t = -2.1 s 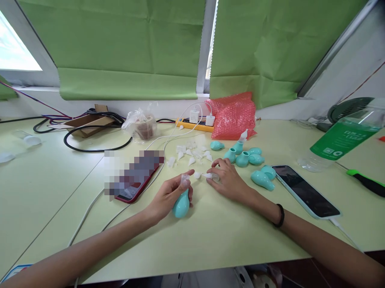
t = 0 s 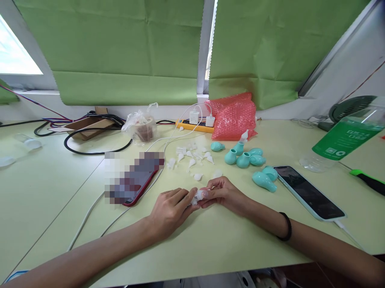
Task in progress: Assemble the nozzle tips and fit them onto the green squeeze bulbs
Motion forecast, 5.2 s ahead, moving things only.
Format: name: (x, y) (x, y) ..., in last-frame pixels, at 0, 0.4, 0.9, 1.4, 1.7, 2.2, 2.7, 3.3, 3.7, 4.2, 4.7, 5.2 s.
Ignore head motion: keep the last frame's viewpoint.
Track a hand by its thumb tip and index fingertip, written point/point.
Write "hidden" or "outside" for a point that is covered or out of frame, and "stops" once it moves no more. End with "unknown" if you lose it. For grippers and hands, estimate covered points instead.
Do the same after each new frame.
green squeeze bulb: hidden (185, 205) (223, 137) (229, 142) stops
white nozzle tip: (201, 194) (201, 192) (240, 122) (234, 128) stops
clear plastic nozzle collar: (195, 199) (194, 198) (234, 127) (231, 134) stops
clear plastic nozzle collar: (217, 174) (217, 174) (217, 174) (217, 174) (217, 174) (217, 174) (217, 174) (217, 174) (199, 193) (196, 189) stops
left hand: (197, 205)/(198, 190) (198, 203)/(199, 188) (190, 196)/(193, 179) (190, 199)/(197, 188) (191, 205)/(199, 196) (189, 201)/(197, 191) (187, 195)/(191, 180) (185, 188)/(191, 183) (186, 186)/(188, 186) (191, 188)/(192, 188) (191, 190)/(195, 187) (192, 191)/(194, 189)
right hand: (203, 195)/(206, 196) (203, 195)/(204, 195) (241, 122)/(241, 121) (234, 127)/(235, 123) (234, 130)/(236, 125) (191, 177)/(187, 157) (197, 182)/(188, 170) (206, 184)/(199, 176) (195, 199)/(190, 194) (195, 195)/(191, 181) (194, 195)/(193, 185) (194, 196)/(193, 185)

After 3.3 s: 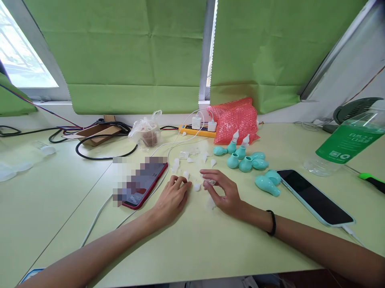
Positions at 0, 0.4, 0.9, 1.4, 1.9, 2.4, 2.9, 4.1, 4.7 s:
clear plastic nozzle collar: (211, 203) (202, 197) (200, 192) (200, 192) (200, 193) (199, 193) (199, 192) (200, 192) (195, 195)
left hand: (188, 192)/(194, 186) (189, 189)/(191, 190) (194, 191)/(195, 192) (194, 193)/(198, 190) (195, 195)/(197, 192) (194, 193)/(197, 192) (192, 193)/(199, 189) (191, 201)/(205, 192) (198, 196)/(201, 186)
right hand: (208, 187)/(201, 180) (198, 202)/(194, 197) (198, 198)/(194, 185) (197, 198)/(196, 188) (197, 199)/(196, 188) (196, 200)/(194, 190) (197, 197)/(195, 188) (197, 197)/(197, 187) (199, 201)/(195, 195)

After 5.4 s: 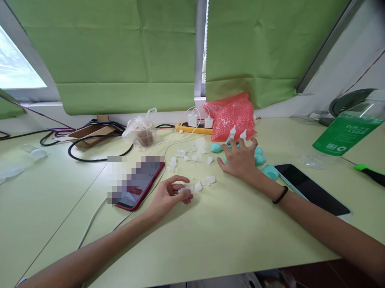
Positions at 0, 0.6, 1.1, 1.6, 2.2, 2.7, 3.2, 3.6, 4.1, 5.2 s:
green squeeze bulb: (223, 160) (216, 161) (203, 197) (200, 196) (209, 190) (211, 195) (210, 195) (211, 192) (212, 197) (209, 193)
clear plastic nozzle collar: (185, 190) (183, 183) (179, 181) (176, 186) (190, 185) (192, 193) stops
left hand: (193, 189)/(192, 186) (186, 180)/(192, 176) (182, 177)/(180, 171) (180, 175)/(177, 185) (189, 189)/(189, 181) (193, 196)/(197, 187) (197, 200)/(196, 197) (196, 201)/(196, 195) (196, 200)/(197, 196) (189, 200)/(194, 183)
right hand: (221, 157)/(223, 148) (215, 165)/(214, 152) (200, 209)/(198, 187) (198, 210)/(194, 189) (208, 195)/(200, 186) (205, 200)/(201, 191) (202, 198)/(200, 193) (202, 198)/(201, 190) (204, 198)/(202, 193) (198, 204)/(198, 192)

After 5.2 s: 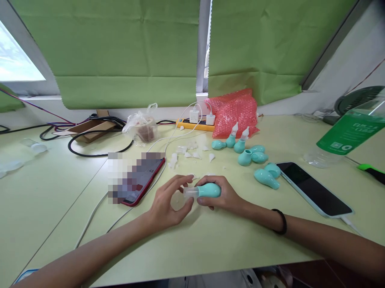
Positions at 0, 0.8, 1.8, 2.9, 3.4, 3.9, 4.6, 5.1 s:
green squeeze bulb: (209, 190) (211, 188) (212, 191) (214, 189) (227, 148) (229, 152) stops
white nozzle tip: hidden (187, 178) (188, 180) (190, 181) (228, 130) (231, 136) (234, 140) (234, 140)
clear plastic nozzle collar: (191, 192) (195, 183) (196, 185) (198, 184) (228, 138) (229, 142) (232, 145) (232, 145)
left hand: (189, 197)/(194, 179) (186, 178)/(186, 174) (186, 181)/(183, 176) (188, 183)/(189, 178) (189, 188)/(195, 180) (188, 191)/(197, 186) (186, 191)/(195, 185) (191, 195)/(200, 177)
right hand: (198, 201)/(198, 189) (200, 192)/(203, 186) (201, 195)/(204, 186) (200, 192)/(202, 187) (227, 141)/(232, 135) (229, 143)/(238, 128) (210, 182)/(206, 177) (204, 183)/(198, 176)

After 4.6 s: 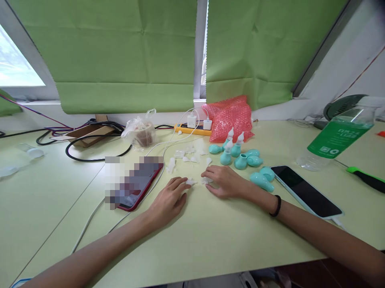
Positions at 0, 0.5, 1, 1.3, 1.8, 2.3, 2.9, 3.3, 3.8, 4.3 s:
clear plastic nozzle collar: (206, 181) (201, 183) (198, 186) (197, 194) (206, 188) (203, 186) (194, 192) (194, 194) stops
left hand: (184, 195)/(193, 189) (189, 199)/(198, 181) (188, 197)/(197, 182) (191, 199)/(197, 190) (194, 208)/(204, 196) (194, 209)/(206, 194) (191, 198)/(195, 196) (192, 200)/(196, 191) stops
right hand: (208, 185)/(203, 181) (201, 187)/(196, 180) (197, 196)/(191, 179) (198, 191)/(193, 182) (210, 175)/(200, 174) (204, 178)/(201, 178) (199, 189)/(196, 187) (198, 192)/(196, 188) (198, 192)/(195, 189) (197, 191)/(195, 193)

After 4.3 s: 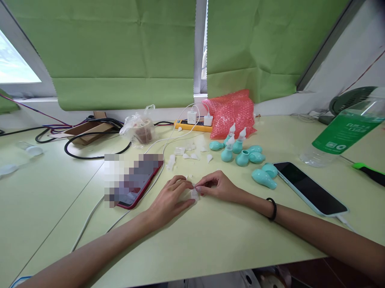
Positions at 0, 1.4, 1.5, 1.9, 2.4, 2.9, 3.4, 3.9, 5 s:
right hand: (197, 189)/(194, 190) (199, 201)/(191, 187) (198, 202)/(192, 187) (197, 200)/(192, 188) (197, 201)/(195, 189) (198, 201)/(193, 190) (197, 198)/(195, 192) (197, 200)/(195, 192) (200, 193)/(196, 193)

